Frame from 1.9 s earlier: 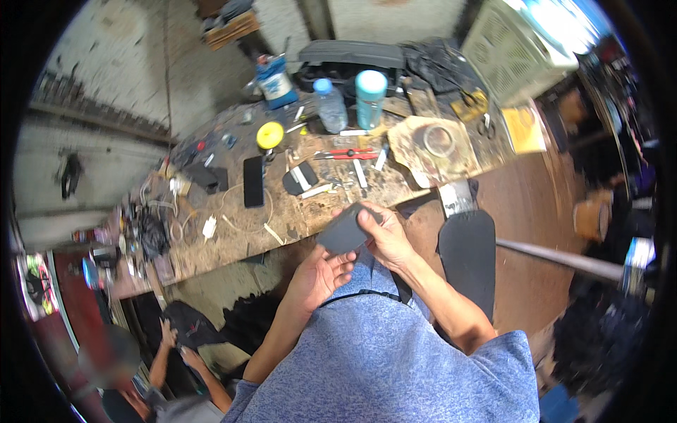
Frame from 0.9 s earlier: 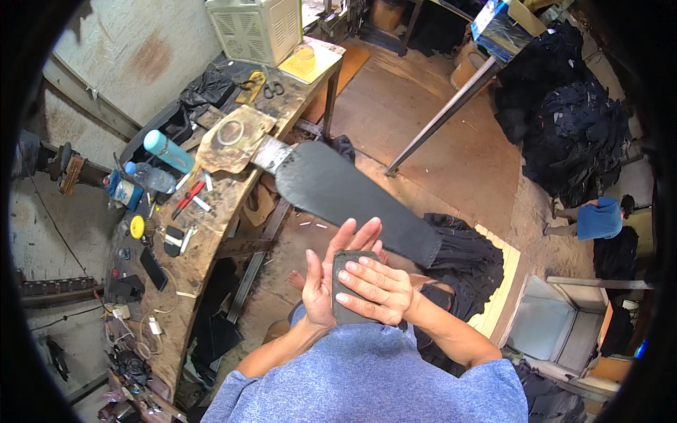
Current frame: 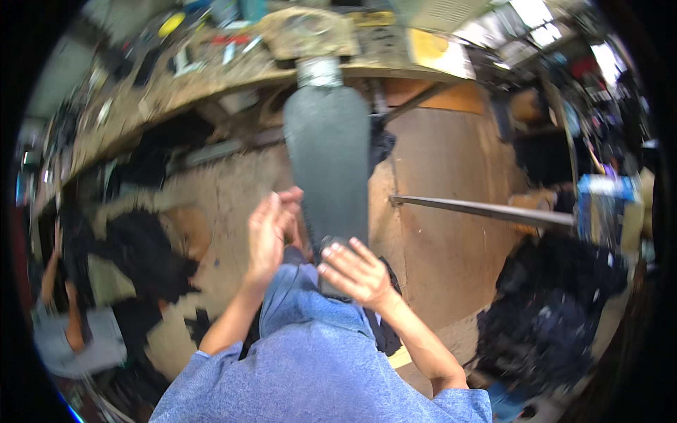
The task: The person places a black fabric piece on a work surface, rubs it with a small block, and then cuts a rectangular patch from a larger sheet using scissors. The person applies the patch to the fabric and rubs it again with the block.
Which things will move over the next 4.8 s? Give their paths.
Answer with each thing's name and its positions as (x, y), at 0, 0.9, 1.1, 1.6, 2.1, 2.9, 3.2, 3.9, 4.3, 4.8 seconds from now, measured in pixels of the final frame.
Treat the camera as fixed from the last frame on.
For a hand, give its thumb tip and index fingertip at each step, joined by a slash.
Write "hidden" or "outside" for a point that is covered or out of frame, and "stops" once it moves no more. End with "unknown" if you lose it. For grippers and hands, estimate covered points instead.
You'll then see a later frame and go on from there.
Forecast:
dark gray sanding block: (334, 270) (344, 215) (349, 214) (353, 212) (346, 211) (346, 200) (347, 208) (313, 358) (364, 312) (358, 171)
black pants with red stitching: hidden (275, 344) (265, 345) (263, 351) outside (237, 328) stops
black pants with red triangle logo: hidden hidden hidden hidden (289, 340) (289, 340) (286, 337) (284, 341) (313, 325) (340, 234)
left hand: (275, 201)/(292, 200) (301, 334)/(294, 328) (307, 313)/(281, 320) (292, 328)/(288, 344) outside (308, 318)/(307, 314) (305, 324)/(304, 316) (287, 371)/(287, 366) (316, 305)/(309, 288) (291, 193)/(270, 182)
right hand: (337, 275)/(323, 264) (340, 215)/(325, 204) (344, 213)/(329, 203) (346, 209)/(332, 200) (338, 207)/(324, 198) (340, 200)/(326, 189) (341, 207)/(326, 196) (321, 364)/(311, 355) (359, 320)/(358, 312) (345, 170)/(352, 165)

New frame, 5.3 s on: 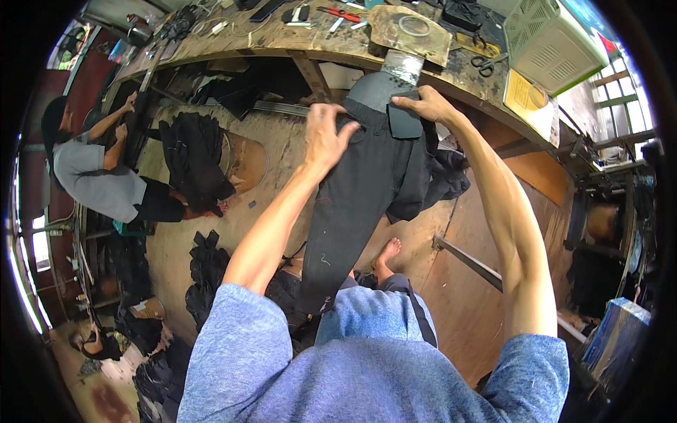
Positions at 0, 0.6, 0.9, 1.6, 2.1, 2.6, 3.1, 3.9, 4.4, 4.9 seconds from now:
dark gray sanding block: (405, 116) (426, 156) (362, 198) hidden hidden (357, 188) (369, 187) (329, 275) (339, 292) (352, 191)
black pants with red triangle logo: (362, 185) (362, 193) (352, 183) (357, 187) (355, 187) (350, 195) (348, 210) (353, 200) (351, 205) (343, 223)
left hand: (355, 124)/(340, 116) (376, 162)/(365, 139) (386, 154)/(362, 135) (392, 151)/(367, 133) (390, 151)/(366, 132) (389, 151)/(363, 133) (390, 148)/(364, 130) (394, 150)/(370, 132) (381, 146)/(360, 129) (314, 303)/(300, 299)
right hand: (393, 100)/(406, 105) (454, 139)/(431, 138) (367, 212)/(368, 192) (343, 259)/(324, 243) (353, 237)/(341, 221) (353, 229)/(346, 206) (357, 229)/(354, 205) (327, 280)/(321, 259) (333, 297)/(332, 288) (332, 199)/(350, 183)

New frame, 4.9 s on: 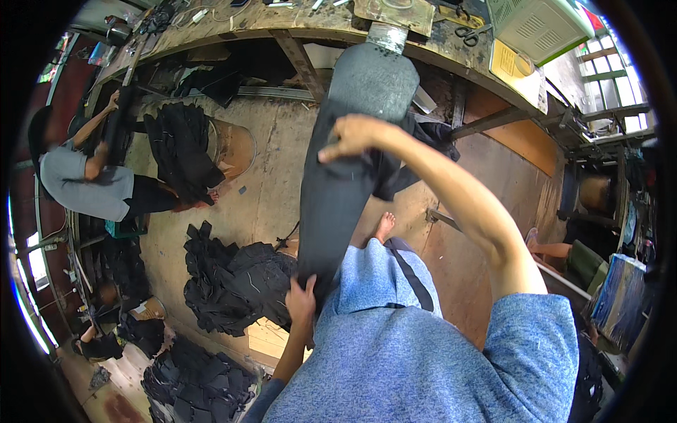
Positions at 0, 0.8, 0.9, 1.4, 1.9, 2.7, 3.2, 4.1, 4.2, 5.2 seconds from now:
dark gray sanding block: (344, 161) (355, 213) (350, 197) (343, 192) (316, 219) (322, 163) (322, 198) (391, 161) (381, 157) (390, 230)
black pants with red triangle logo: (336, 196) (350, 160) (348, 158) (353, 162) (354, 167) (359, 154) (358, 160) (342, 166) (339, 168) (343, 236)
left hand: (313, 280)/(299, 277) (386, 141)/(409, 118) (387, 141)/(409, 118) (401, 142)/(416, 118) (403, 142)/(417, 118) (401, 144)/(417, 121) (401, 143)/(416, 120) (307, 246)/(300, 241) (307, 258)/(302, 255) (307, 222)/(296, 207)
right hand: (325, 169)/(341, 153) (368, 219)/(359, 206) (358, 216)/(349, 202) (333, 214)/(336, 189) (308, 235)/(311, 209) (317, 179)/(319, 155) (312, 221)/(316, 194) (399, 151)/(385, 155) (382, 140)/(377, 146) (387, 220)/(390, 221)

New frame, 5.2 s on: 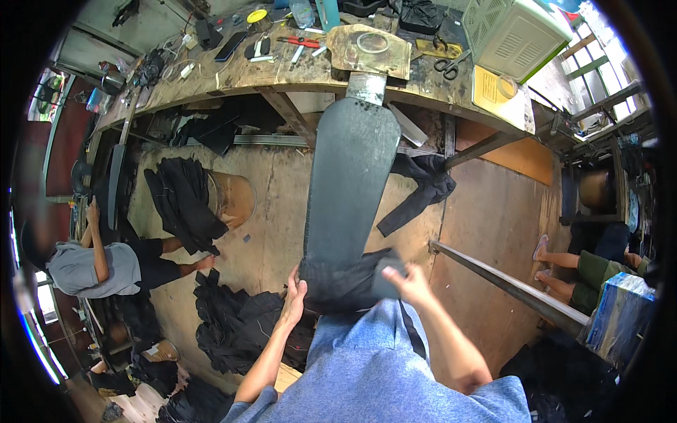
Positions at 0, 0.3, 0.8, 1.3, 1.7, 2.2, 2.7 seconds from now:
dark gray sanding block: (387, 278) (402, 189) (399, 179) (326, 175) (317, 164) (305, 171) (323, 239)
black pants with red triangle logo: (344, 286) (350, 229) (358, 184) stops
white tape roll: (507, 88) (507, 88) (507, 88) (517, 100) (506, 82) (380, 128) (353, 184)
left hand: (308, 277)/(297, 262) (321, 185)/(301, 184) (399, 188)/(392, 167) (328, 183)/(324, 176) (311, 167)/(318, 159) (286, 175)/(304, 155) (331, 181)/(335, 160)
right hand: (382, 271)/(387, 268) (396, 174)/(395, 177) (419, 165)/(404, 167) (502, 111)/(508, 95) (503, 82)/(500, 83) (386, 146)/(376, 128) (369, 177)/(344, 185)

